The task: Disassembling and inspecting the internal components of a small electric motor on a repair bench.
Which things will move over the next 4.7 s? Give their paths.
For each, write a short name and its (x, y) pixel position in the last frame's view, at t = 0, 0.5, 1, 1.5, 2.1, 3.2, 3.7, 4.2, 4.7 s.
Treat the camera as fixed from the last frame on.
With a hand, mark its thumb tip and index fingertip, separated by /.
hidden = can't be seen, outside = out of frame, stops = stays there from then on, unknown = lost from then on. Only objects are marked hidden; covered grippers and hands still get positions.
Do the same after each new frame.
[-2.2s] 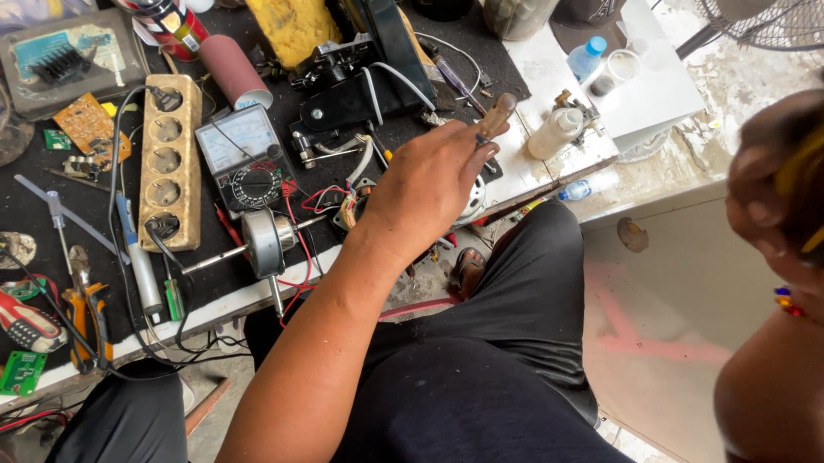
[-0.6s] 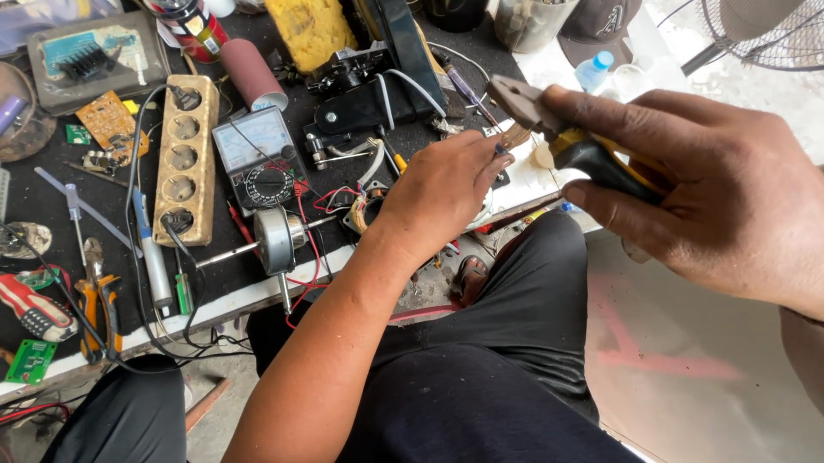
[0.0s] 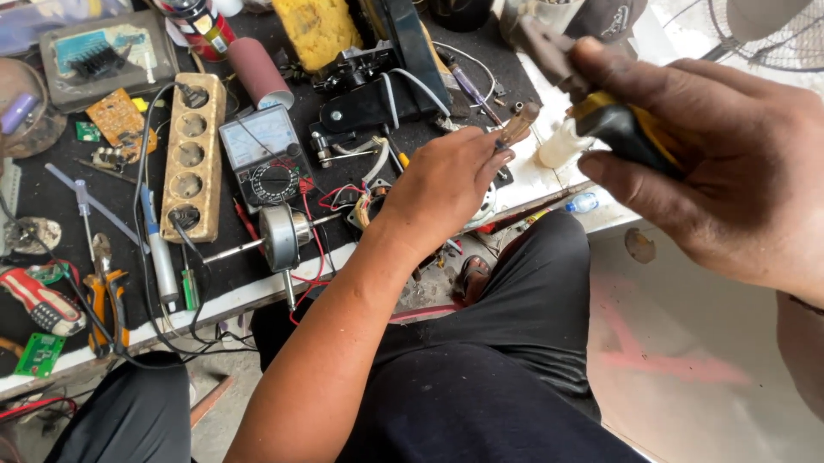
screwdriver with translucent brown handle: (506, 136) (506, 144) (498, 136) (487, 129) (479, 120) (492, 117) (507, 131) (507, 139) (498, 131)
yellow and black combination pliers: (599, 109) (566, 133) (612, 86) (506, 172) (502, 176) (502, 176) (628, 94) (570, 114) (549, 155)
left hand: (505, 156)/(496, 164) (508, 161)/(497, 166) (499, 156)/(487, 169) (504, 140)/(498, 128) (488, 138)/(499, 115) (494, 136)/(510, 111) (502, 155)/(504, 127) (499, 159)/(504, 136) (498, 153)/(502, 129)
right hand: (585, 167)/(585, 48) (573, 180)/(548, 84) (598, 153)/(604, 45) (476, 212)/(512, 153) (470, 211)/(509, 156) (470, 212)/(509, 156) (593, 160)/(628, 51) (587, 147)/(562, 71) (536, 190)/(539, 128)

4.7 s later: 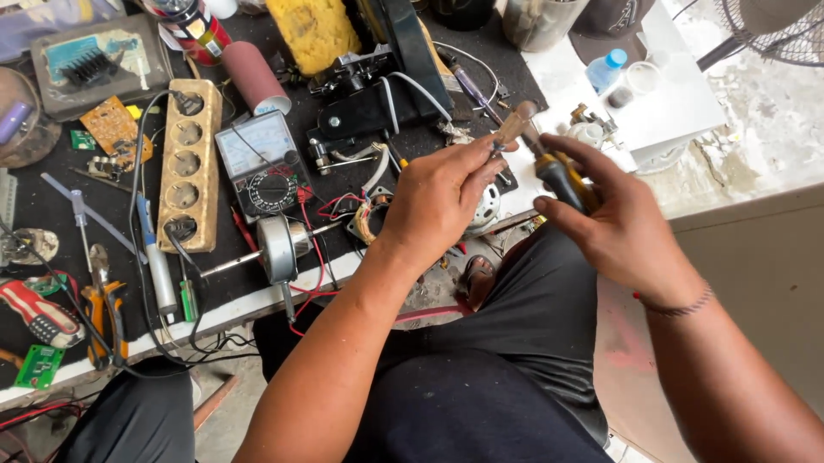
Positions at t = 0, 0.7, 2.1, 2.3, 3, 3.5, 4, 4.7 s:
screwdriver with translucent brown handle: (501, 141) (511, 151) (487, 108) (489, 105) (523, 126) (528, 125) (528, 129) (532, 132)
yellow and black combination pliers: (555, 167) (569, 140) (502, 182) (502, 180) (594, 116) (727, 44) (598, 113) (705, 93)
left hand: (501, 165)/(505, 140) (506, 172)/(509, 143) (505, 126)/(514, 105) (505, 126)/(517, 104) (522, 149)/(527, 126) (519, 155)/(522, 121) (522, 151)/(525, 124) (525, 154)/(527, 127)
right hand: (540, 204)/(544, 139) (640, 145)/(640, 100) (474, 220)/(509, 156) (474, 219)/(508, 156) (606, 138)/(599, 51) (665, 93)/outside (656, 120)/(634, 55) (659, 124)/(646, 62)

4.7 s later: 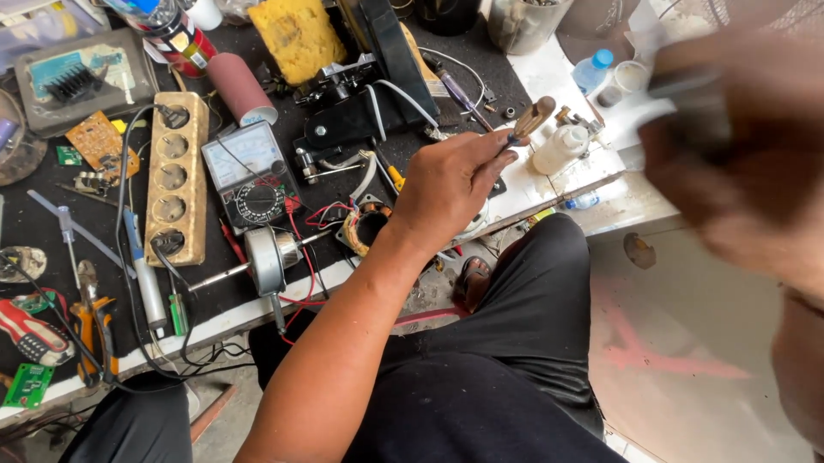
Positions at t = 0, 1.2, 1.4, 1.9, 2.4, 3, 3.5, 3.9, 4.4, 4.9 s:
screwdriver with translucent brown handle: (518, 135) (484, 125) (486, 125) (528, 153) (521, 162) (517, 160) (515, 158) (493, 134) (465, 129) (469, 139)
yellow and black combination pliers: (682, 96) (546, 175) (551, 174) (718, 125) (731, 109) (746, 88) (641, 140) (569, 162) (562, 174) (569, 168)
left hand: (511, 158)/(512, 131) (501, 149)/(507, 128) (502, 149)/(508, 128) (523, 177)/(524, 150) (518, 183)/(518, 156) (514, 181)/(518, 155) (517, 181)/(521, 156) (507, 160)/(511, 139) (478, 148)/(486, 123) (476, 163)/(491, 136)
right hand: (638, 128)/(624, 66) (528, 211)/(552, 156) (533, 210)/(557, 155) (652, 188)/(732, 74) unknown

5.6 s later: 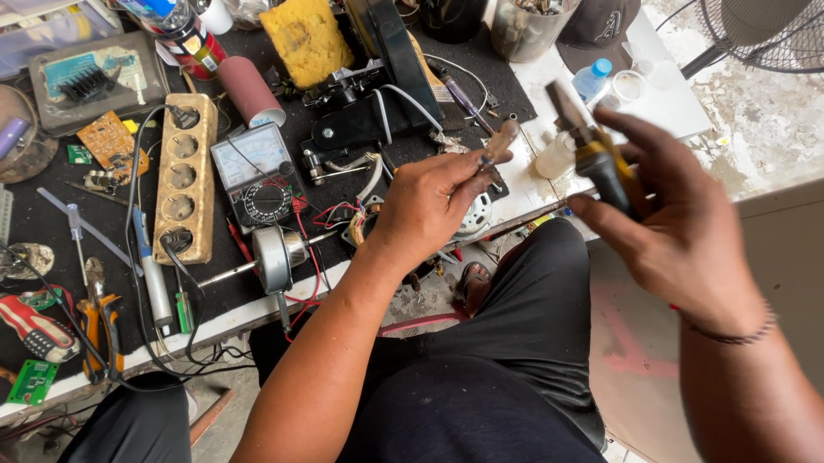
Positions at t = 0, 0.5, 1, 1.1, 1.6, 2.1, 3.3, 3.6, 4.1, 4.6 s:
screwdriver with translucent brown handle: (487, 159) (488, 159) (478, 151) (472, 150) (425, 119) (387, 159) (368, 155) stops
yellow and black combination pliers: (594, 153) (573, 156) (619, 112) (619, 109) (524, 195) (528, 217) (454, 70) stops
left hand: (490, 177)/(501, 154) (493, 179)/(507, 157) (483, 174)/(496, 153) (479, 169)/(493, 148) (432, 164)/(449, 139) (365, 185)/(377, 171) (405, 387)/(410, 352) (384, 383)/(389, 352) (400, 381)/(404, 347) (406, 385)/(409, 352)
right hand: (570, 208)/(598, 119) (588, 188)/(568, 108) (592, 170)/(609, 56) (584, 170)/(606, 60) (502, 227)/(530, 176) (507, 247)/(532, 195) (450, 89)/(459, 54) (453, 131)/(464, 81) (457, 244)/(458, 165) (476, 230)/(480, 160)

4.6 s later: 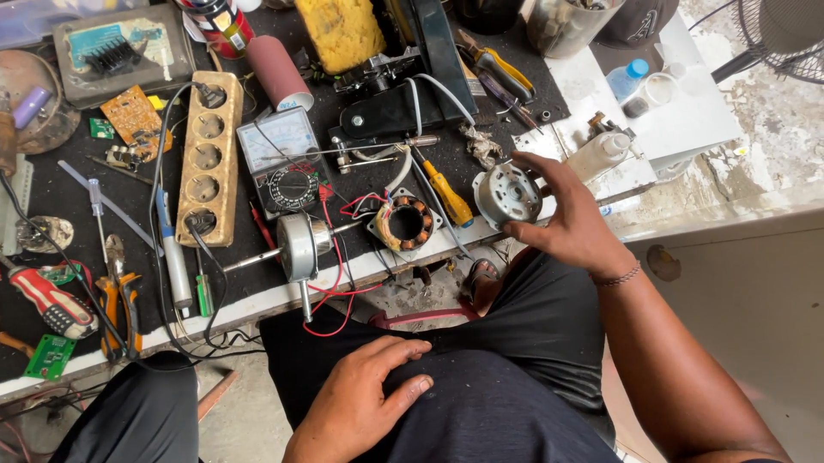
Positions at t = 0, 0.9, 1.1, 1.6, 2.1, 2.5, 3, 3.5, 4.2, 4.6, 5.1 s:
round perforated metal motor end cover: (509, 197) (503, 244) (478, 279) (462, 306) (433, 303) (428, 301) (437, 308) (442, 320) (438, 319) (437, 320) (437, 308)
small round metal bushing: (543, 116) (543, 116) (543, 116) (543, 116) (543, 116) (542, 107) (541, 93) (522, 232) (529, 231) (530, 236) (530, 251)
left hand: (429, 380)/(432, 346) (460, 292)/(438, 230) (445, 286)/(460, 257) (421, 313)/(433, 283) (403, 324)/(413, 275) (399, 323)/(410, 279) (409, 330)/(423, 289) (416, 344)/(431, 302) (411, 344)/(426, 303) (407, 341)/(423, 304) (403, 331)/(425, 295)
right hand: (508, 227)/(516, 155) (548, 232)/(493, 226) (519, 254)/(480, 264) (567, 186)/(556, 173) (563, 99)/(563, 99) (537, 123)/(558, 108) (545, 109)/(541, 91) (532, 247)/(519, 220) (543, 241)/(532, 220) (545, 245)/(527, 220) (543, 259)/(524, 237)

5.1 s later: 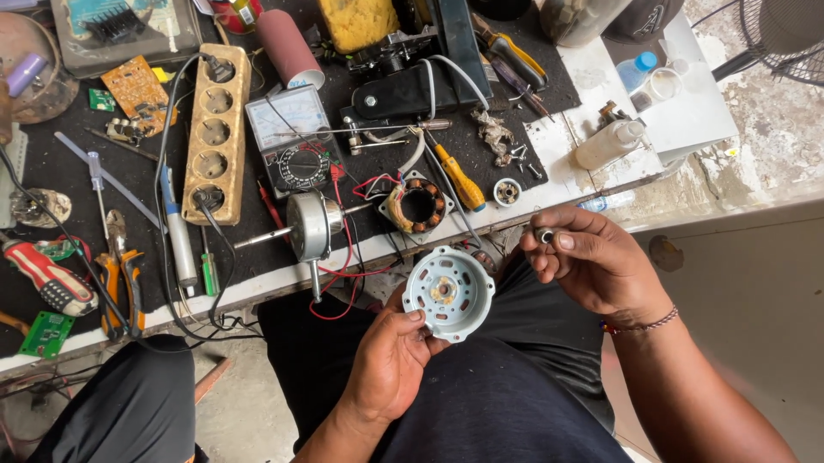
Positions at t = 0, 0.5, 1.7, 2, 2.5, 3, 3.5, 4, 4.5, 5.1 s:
round perforated metal motor end cover: (448, 293) (453, 283) (464, 295) (466, 294) (465, 293) (465, 292) (454, 301) (452, 310) (453, 310) (465, 308)
small round metal bushing: (545, 237) (527, 255) (460, 294) (464, 289) (464, 290) (464, 287) (454, 296) (453, 303) (453, 304) (459, 308)
left hand: (417, 314)/(438, 279) (422, 309)/(438, 263) (432, 309)/(458, 266) (431, 308)/(456, 267) (436, 311)/(458, 270) (438, 315)/(455, 267) (446, 309)/(438, 271) (456, 306)/(444, 277) (453, 306)/(443, 277) (435, 300)/(452, 274)
right hand: (559, 244)/(539, 222) (538, 274)/(530, 240) (472, 305)/(464, 287) (484, 295)/(478, 284) (474, 301)/(475, 293) (473, 303)/(476, 296) (485, 312)/(468, 256) (484, 325)/(467, 272) (485, 322)/(467, 269) (470, 312)/(464, 301)

